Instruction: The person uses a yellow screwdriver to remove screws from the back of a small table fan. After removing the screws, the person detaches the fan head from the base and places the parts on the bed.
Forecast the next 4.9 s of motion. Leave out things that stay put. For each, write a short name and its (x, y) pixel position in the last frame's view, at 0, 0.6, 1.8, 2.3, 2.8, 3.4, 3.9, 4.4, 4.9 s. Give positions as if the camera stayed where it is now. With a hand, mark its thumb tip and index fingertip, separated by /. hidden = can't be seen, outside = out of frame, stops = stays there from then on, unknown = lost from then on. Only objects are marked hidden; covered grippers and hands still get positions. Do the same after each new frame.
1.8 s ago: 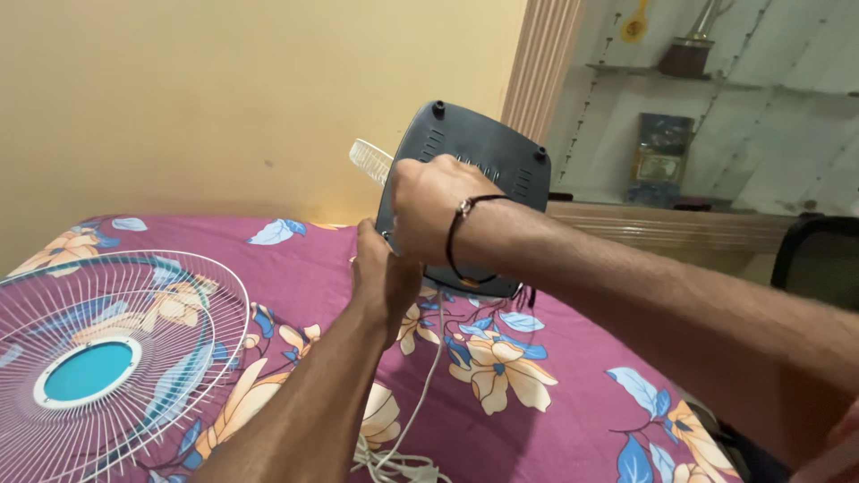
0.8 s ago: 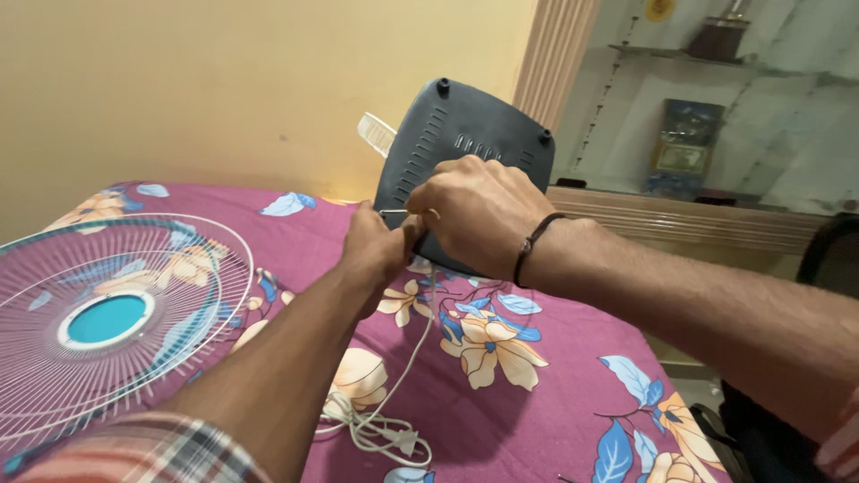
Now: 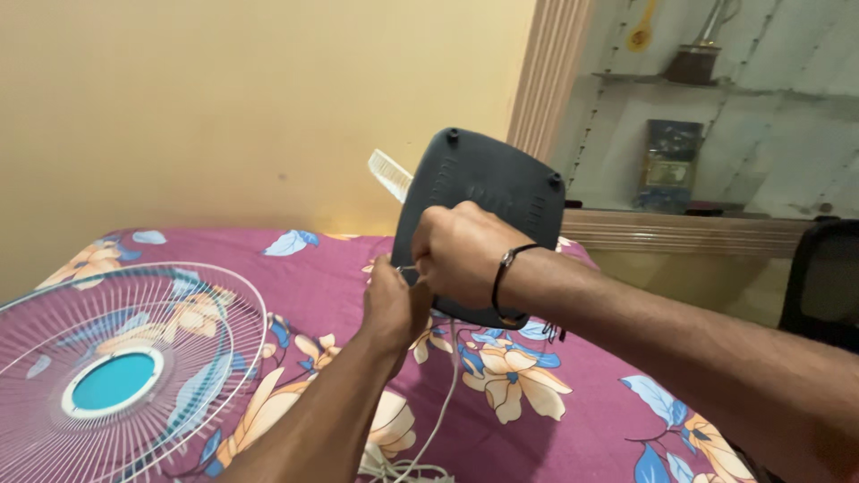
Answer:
table fan with black and teal base: (481, 219) (475, 222) (453, 211) (448, 208) (429, 201) (465, 221) stops
yellow screwdriver: (419, 268) (422, 272) (532, 271) (511, 258) (492, 271) (462, 260) (449, 253) (437, 258) (401, 258)
left hand: (435, 285)/(405, 275) (437, 270)/(399, 260) (423, 243)/(418, 256) (426, 241)/(388, 233) (403, 231)/(372, 227) (432, 250)/(403, 230) (433, 251)/(404, 225) (435, 261)/(398, 228) (430, 259)/(405, 257)
right hand: (432, 263)/(425, 273) (423, 261)/(424, 265) (524, 288)/(514, 266) (525, 266)/(512, 250) (499, 290)/(489, 257) (480, 273)/(466, 250) (461, 264)/(443, 242) (450, 266)/(430, 251) (433, 253)/(423, 256)

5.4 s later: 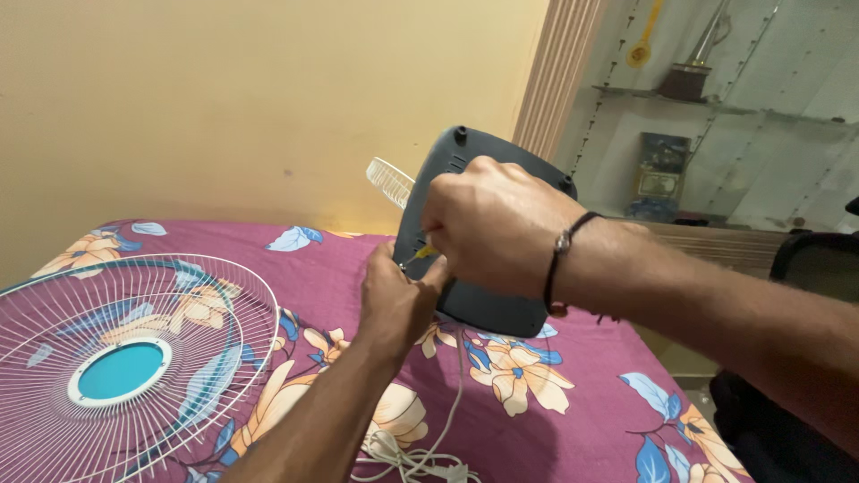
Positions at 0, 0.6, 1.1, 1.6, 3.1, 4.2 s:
table fan with black and teal base: (483, 228) (482, 216) (456, 192) (493, 222) (529, 282) (498, 294)
yellow screwdriver: (425, 251) (439, 265) (538, 226) (592, 292) (659, 350) (647, 317)
left hand: (450, 260)/(425, 259) (452, 247)/(417, 247) (427, 223)/(403, 222) (400, 201)/(458, 234) (502, 250)/(497, 259) (411, 298)/(330, 321)
right hand: (451, 236)/(454, 247) (453, 252)/(454, 258) (553, 241)/(536, 247) (574, 281)/(536, 291) (616, 355)/(612, 365) (595, 322)/(586, 328)

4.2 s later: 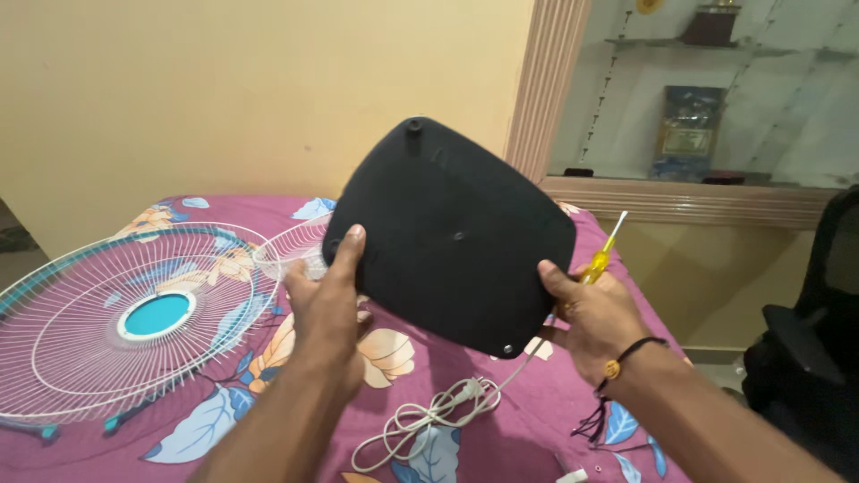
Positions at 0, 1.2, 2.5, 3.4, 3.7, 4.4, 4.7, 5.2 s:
table fan with black and teal base: (451, 237) (433, 181) (440, 161) (451, 163) (449, 163) (456, 170) stops
yellow screwdriver: (599, 263) (583, 209) (571, 233) (561, 221) (562, 223) (545, 228) (543, 233) (544, 236)
left hand: (361, 234)/(311, 258) (455, 222)/(477, 233) (463, 204)/(463, 202) (462, 199)/(474, 201) (462, 200)/(473, 203) (474, 193)/(495, 198) stops
right hand: (547, 267)/(542, 274) (531, 229)/(559, 227) (572, 233)/(574, 235) (572, 223)/(567, 207) (573, 223)/(567, 208) (555, 239)/(554, 220) (556, 235)/(563, 231) (556, 231)/(571, 230)

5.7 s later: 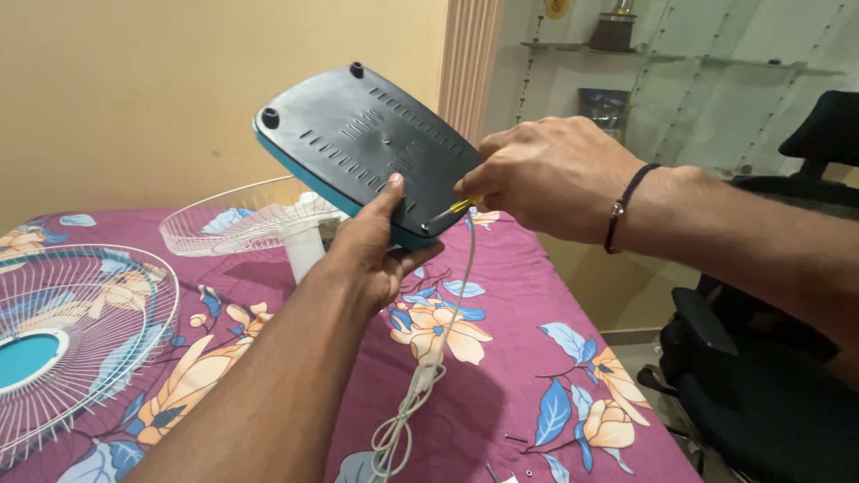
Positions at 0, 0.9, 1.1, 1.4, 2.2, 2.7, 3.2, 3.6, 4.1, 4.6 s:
table fan with black and teal base: (373, 158) (389, 159) (385, 157) (382, 156) (382, 155) (386, 156) (386, 157) (387, 159) (390, 167) (419, 188)
yellow screwdriver: (460, 205) (484, 193) (484, 191) (476, 195) (469, 193) (462, 195) (461, 198) (460, 199) (453, 217) (477, 252)
left hand: (395, 177)/(415, 194) (407, 170)/(418, 193) (398, 168)/(410, 188) (395, 168)/(409, 188) (395, 169)/(408, 191) (402, 170)/(406, 191) (403, 171)/(413, 192) (407, 175)/(416, 194) (412, 191)/(419, 211) (446, 217)/(445, 234)
right hand: (485, 208)/(458, 198) (489, 201)/(482, 185) (491, 196)/(481, 182) (489, 195)/(476, 185) (483, 193)/(467, 183) (474, 195)/(462, 187) (477, 197)/(460, 185) (480, 198)/(456, 190) (477, 198)/(482, 203) (485, 239)/(510, 244)

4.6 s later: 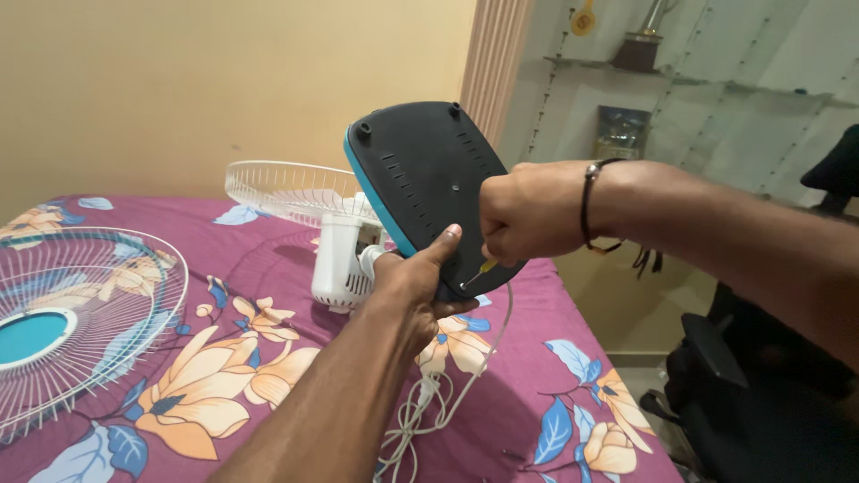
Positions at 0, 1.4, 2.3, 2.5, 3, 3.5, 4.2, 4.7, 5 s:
table fan with black and teal base: (432, 197) (408, 169) (431, 197) (426, 199) (435, 206) (437, 209) (434, 199) stops
yellow screwdriver: (489, 264) (473, 229) (475, 274) (472, 279) (475, 296) (465, 308) (470, 275) (455, 269) (447, 274)
left hand: (458, 227)/(455, 244) (420, 187)/(422, 214) (443, 226)/(431, 242) (443, 226)/(433, 241) (441, 234)/(430, 251) (444, 240)/(433, 248) (438, 223)/(431, 242) (428, 223)/(423, 242) (425, 223)/(415, 237)
right hand: (497, 252)/(521, 257) (486, 241)/(464, 222) (473, 271)/(481, 294) (480, 268)/(481, 300) (477, 281)/(468, 311) (474, 300)/(457, 312) (461, 290)/(486, 277) (479, 278)/(471, 268) (479, 284)/(453, 279)

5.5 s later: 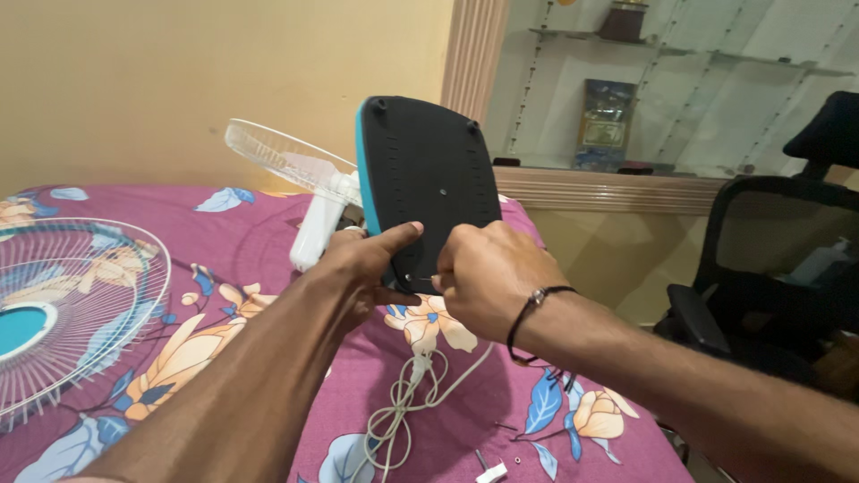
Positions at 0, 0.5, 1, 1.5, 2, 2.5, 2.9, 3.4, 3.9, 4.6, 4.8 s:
table fan with black and teal base: (425, 195) (425, 197) (415, 192) (406, 206) (422, 316) (401, 330) (403, 329) (412, 339) (416, 339) (405, 334) (396, 337)
yellow screwdriver: (429, 279) (431, 282) (447, 289) (530, 272) (533, 300) (513, 339) (549, 385) (521, 395) (507, 431) stops
left hand: (417, 226)/(413, 241) (411, 228)/(403, 246) (402, 219)/(400, 235) (388, 227)/(396, 248) (420, 395)/(399, 359) (375, 439)/(365, 398) (360, 437)/(332, 396) (373, 312)/(294, 244) (437, 291)/(413, 264) (409, 339)/(397, 283) (377, 373)/(371, 292)
right hand: (447, 286)/(448, 286) (436, 280)/(443, 303) (438, 277)/(431, 304) (496, 257)/(515, 266) (515, 296)/(513, 298) (483, 334)/(482, 338) (543, 382)/(535, 371) (515, 404)/(516, 395) (531, 446)/(531, 413) (546, 353)/(541, 326) (517, 345)/(518, 314)

